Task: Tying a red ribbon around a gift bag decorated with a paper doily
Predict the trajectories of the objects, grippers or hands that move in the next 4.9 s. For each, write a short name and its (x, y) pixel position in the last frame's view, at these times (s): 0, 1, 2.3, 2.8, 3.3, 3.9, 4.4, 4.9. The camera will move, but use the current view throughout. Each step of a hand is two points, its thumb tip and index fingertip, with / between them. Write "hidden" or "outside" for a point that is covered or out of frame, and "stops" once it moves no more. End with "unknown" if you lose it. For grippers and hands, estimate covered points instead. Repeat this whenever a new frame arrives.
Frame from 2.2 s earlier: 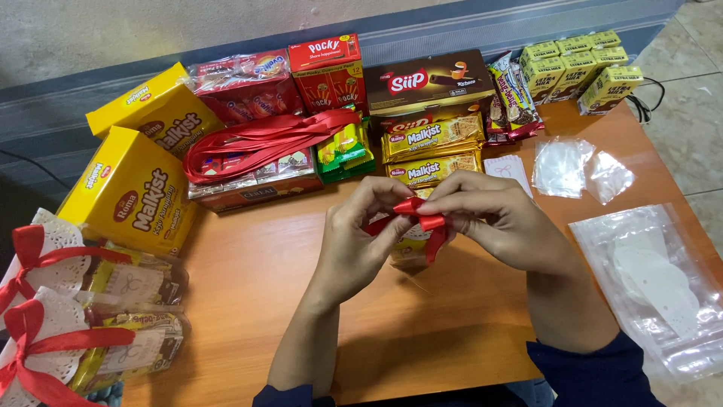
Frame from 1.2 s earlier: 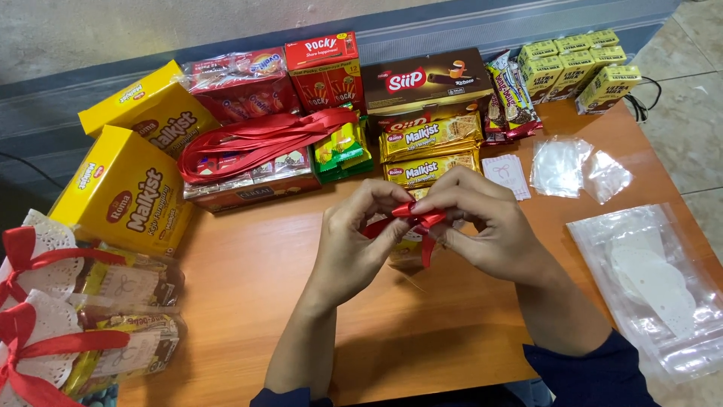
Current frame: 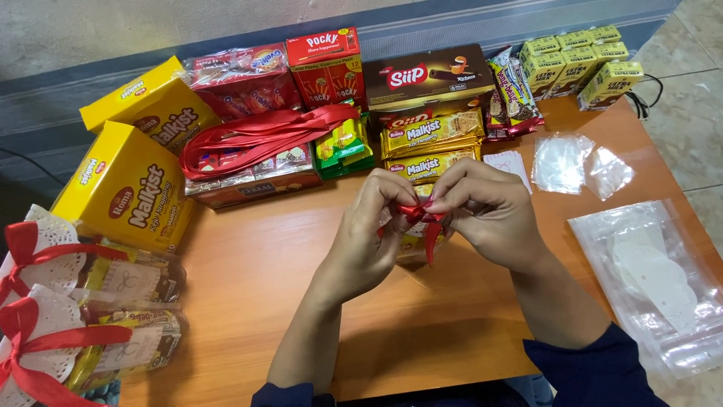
left hand: (412, 209)/(411, 206) (419, 210)/(415, 206) (421, 204)/(412, 200) (412, 192)/(416, 194) (410, 198)/(424, 180) (401, 206)/(404, 193) (369, 209)/(374, 200) (360, 207)/(369, 201)
right hand: (426, 207)/(431, 208) (429, 202)/(435, 205) (431, 204)/(436, 202) (431, 197)/(430, 208) (440, 205)/(437, 220) (443, 207)/(435, 219) (462, 201)/(457, 206) (457, 201)/(457, 204)

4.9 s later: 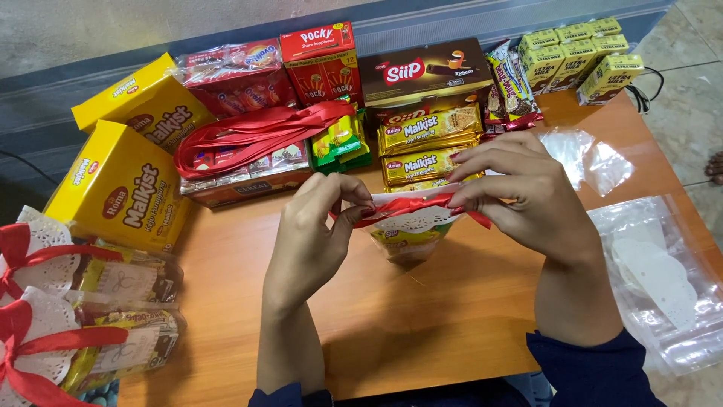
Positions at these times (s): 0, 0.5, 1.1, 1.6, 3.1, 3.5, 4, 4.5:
red satin ribbon: (408, 206) (401, 203) (398, 201) (399, 199) (423, 186) (428, 184) (421, 190) (410, 193)
left hand: (354, 207)/(362, 200) (337, 203)/(340, 206) (331, 203)/(329, 208) (336, 200)/(329, 205) (407, 191)/(402, 187) (402, 192)/(396, 198) (399, 217)/(385, 193) (360, 208)/(355, 204)
right hand: (452, 200)/(452, 203) (457, 189)/(459, 196) (459, 182)/(466, 189) (465, 178)/(466, 190) (449, 177)/(453, 172) (450, 169)/(452, 163) (450, 175)/(454, 153) (453, 209)/(464, 155)

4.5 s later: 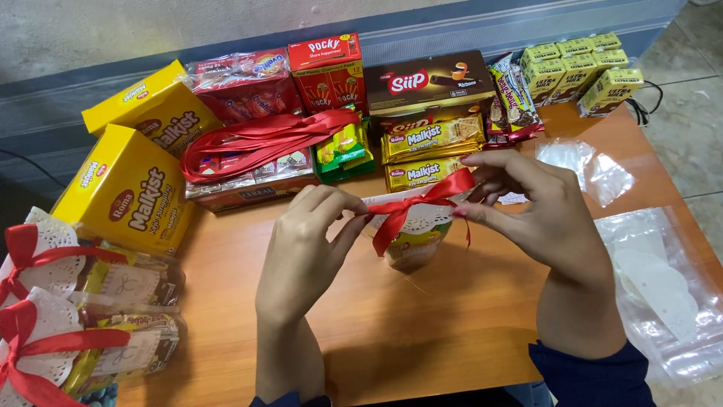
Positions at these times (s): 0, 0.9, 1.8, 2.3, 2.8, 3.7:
red satin ribbon: (416, 201) (405, 203) (411, 199) (431, 197) (428, 197) (415, 204)
left hand: (366, 215)/(362, 211) (366, 215)/(364, 193) (360, 202)/(363, 187) (413, 200)/(408, 208) (416, 216)/(405, 201) (363, 209)/(356, 207)
right hand: (458, 217)/(469, 165) (451, 197)/(454, 184) (451, 178)/(456, 162) (446, 179)/(455, 177) (445, 183)/(462, 172) (453, 219)/(465, 222)

